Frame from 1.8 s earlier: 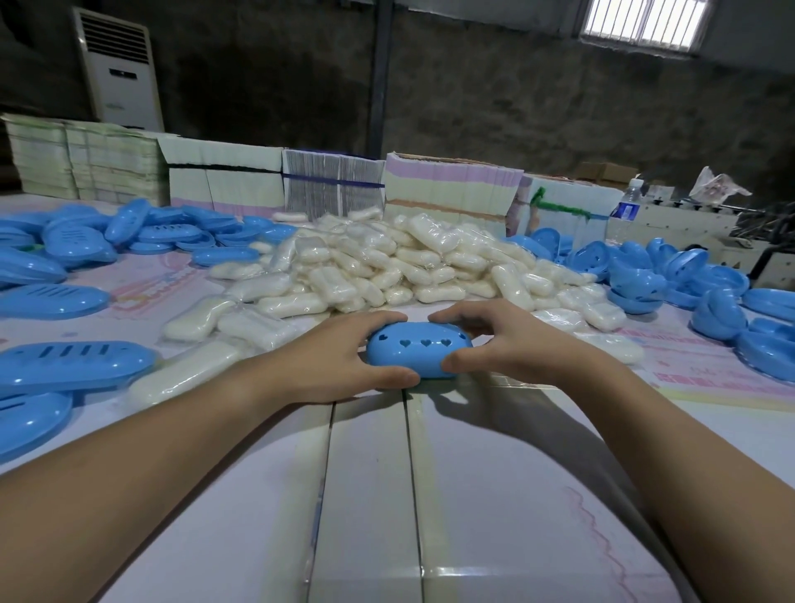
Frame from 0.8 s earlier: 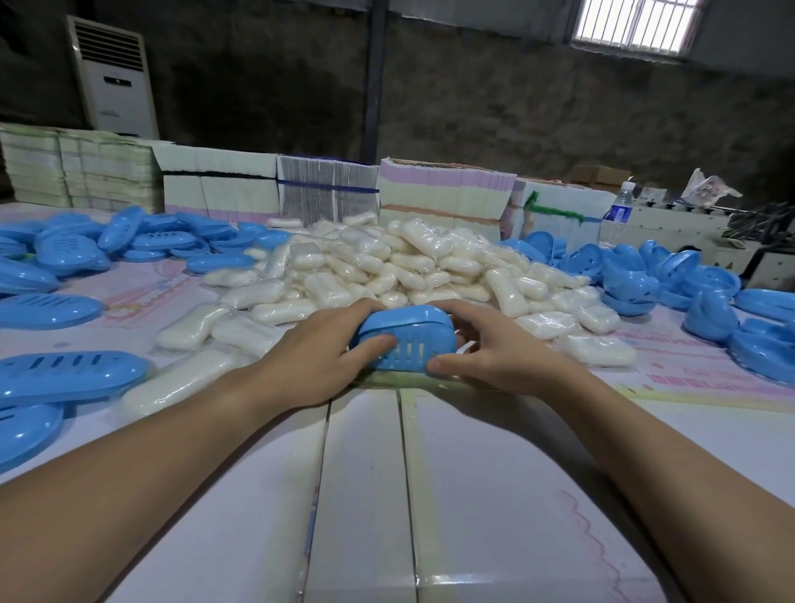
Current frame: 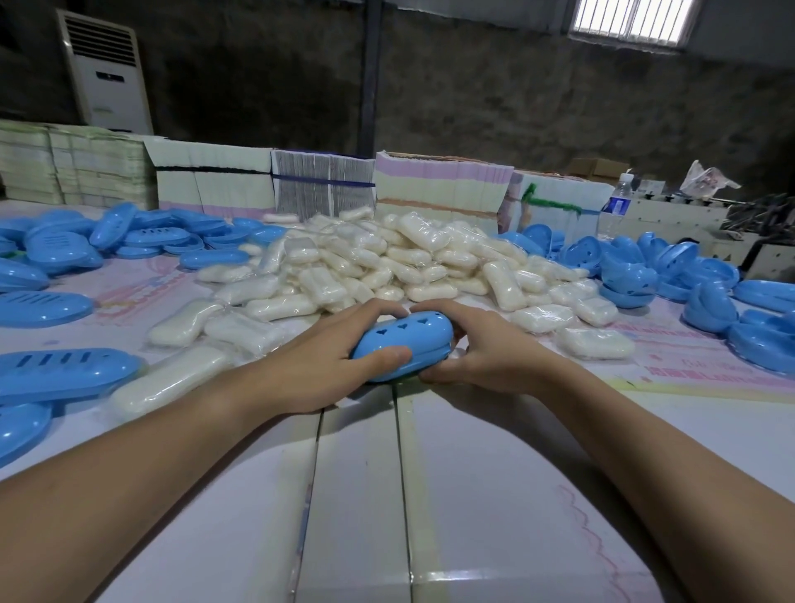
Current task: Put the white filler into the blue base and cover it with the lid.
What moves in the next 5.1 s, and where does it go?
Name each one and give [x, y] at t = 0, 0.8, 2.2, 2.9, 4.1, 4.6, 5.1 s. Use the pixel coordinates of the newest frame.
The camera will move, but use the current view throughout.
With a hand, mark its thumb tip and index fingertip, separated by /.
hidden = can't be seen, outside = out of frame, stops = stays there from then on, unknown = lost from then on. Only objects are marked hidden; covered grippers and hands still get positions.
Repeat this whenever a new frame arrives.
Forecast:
blue soap box with heart holes: [402, 344] [396, 337] [397, 354] [398, 329] hidden hidden outside
left hand: [409, 344]/[415, 310] [399, 361]/[380, 336] [397, 353]/[416, 319] [387, 351]/[386, 312] unknown
right hand: [421, 369]/[408, 306] [415, 350]/[406, 300] [406, 383]/[402, 320] [414, 350]/[411, 314] unknown

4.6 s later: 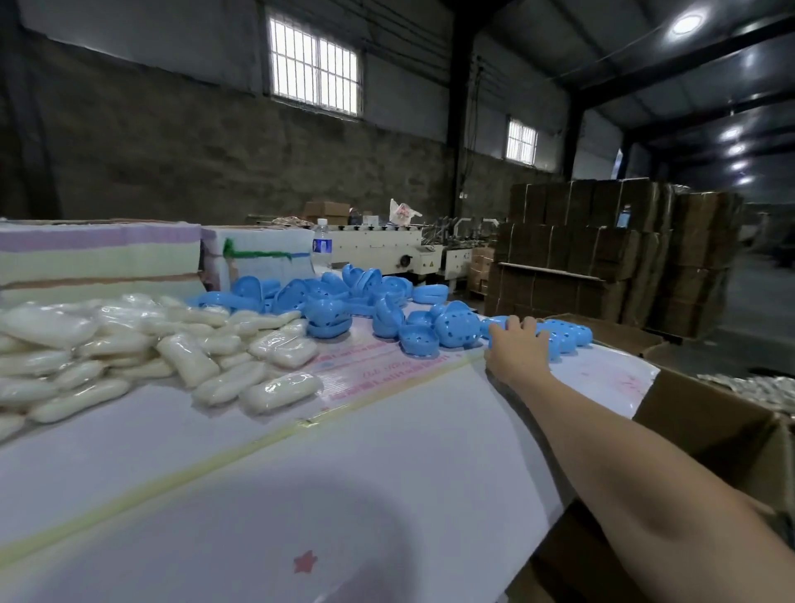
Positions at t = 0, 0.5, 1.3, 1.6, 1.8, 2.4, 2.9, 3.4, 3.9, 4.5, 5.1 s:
white wrapped filler bar: [231, 383] [231, 383] [231, 383] [231, 383] [231, 383] [231, 383] [231, 383] hidden hidden [135, 415] [95, 408]

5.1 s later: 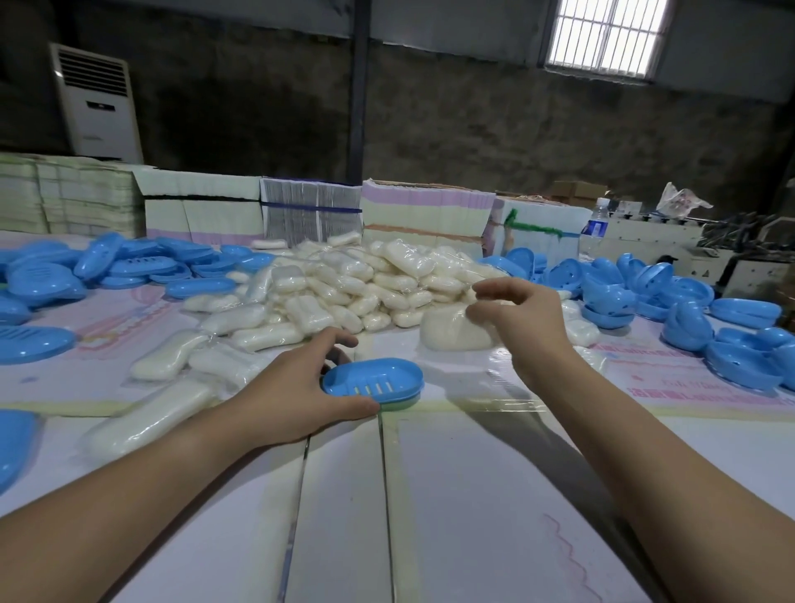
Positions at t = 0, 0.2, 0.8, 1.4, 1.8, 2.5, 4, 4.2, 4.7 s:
blue slotted base: [373, 382] [375, 384] [382, 397] [375, 399] [376, 396] [374, 397] [420, 390] [436, 386] [392, 398]
white wrapped filler bar: [457, 328] [442, 348] [387, 381] [374, 382] [372, 378] [369, 378] [400, 378] [416, 376] [400, 391]
blue lid with heart holes: [742, 367] [742, 367] [742, 367] [742, 367] [742, 367] [742, 367] [628, 306] [512, 297] [389, 366]
left hand: [378, 406]/[363, 341] [383, 406]/[366, 341] [387, 409]/[372, 342] [381, 409]/[368, 351] [379, 408]/[367, 353] [375, 404]/[360, 353] [363, 437]/[356, 363] [384, 425]/[376, 343] [382, 397]/[371, 343]
right hand: [467, 315]/[472, 289] [449, 320]/[455, 291] [423, 369]/[409, 350] [420, 385]/[408, 361] [408, 373]/[399, 362] [408, 376]/[400, 373] [620, 321]/[612, 306] [516, 281]/[510, 263] [408, 336]/[397, 338]

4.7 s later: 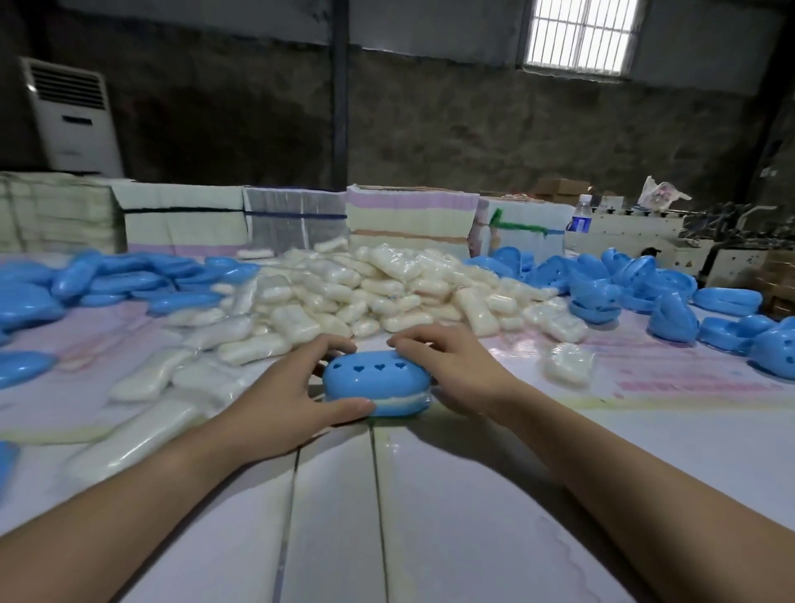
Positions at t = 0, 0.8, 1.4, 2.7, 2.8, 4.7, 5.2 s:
blue lid with heart holes: [376, 375] [367, 387] [365, 380] [357, 384] [357, 384] hidden hidden
left hand: [372, 406]/[359, 351] [369, 410]/[369, 353] [370, 399]/[369, 352] [369, 421]/[332, 377] [367, 417]/[334, 377] unknown
right hand: [396, 342]/[385, 344] [398, 419]/[373, 352] [396, 410]/[378, 349] [404, 388]/[381, 347] [397, 396]/[376, 350] unknown

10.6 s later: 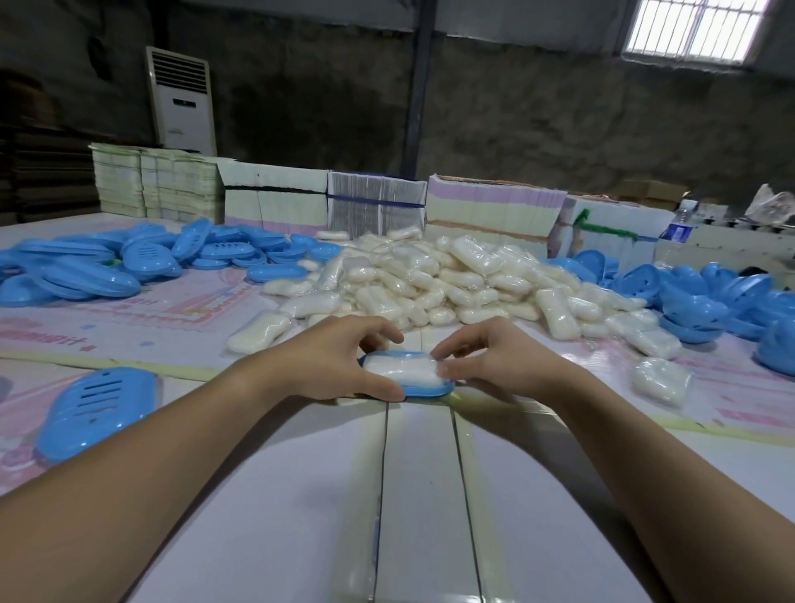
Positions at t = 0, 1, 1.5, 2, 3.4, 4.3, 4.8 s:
blue slotted base: [407, 383] [442, 384] [474, 380] hidden hidden hidden hidden
white wrapped filler bar: [405, 370] [441, 374] [458, 373] hidden hidden hidden hidden
stack of nested blue lids: [779, 347] [779, 347] [779, 347] hidden [716, 393] stops
left hand: [404, 392]/[407, 335] [439, 398]/[442, 334] [448, 399]/[438, 338] unknown
right hand: [436, 370]/[432, 360] [453, 339]/[446, 333] [631, 307]/[624, 292] unknown

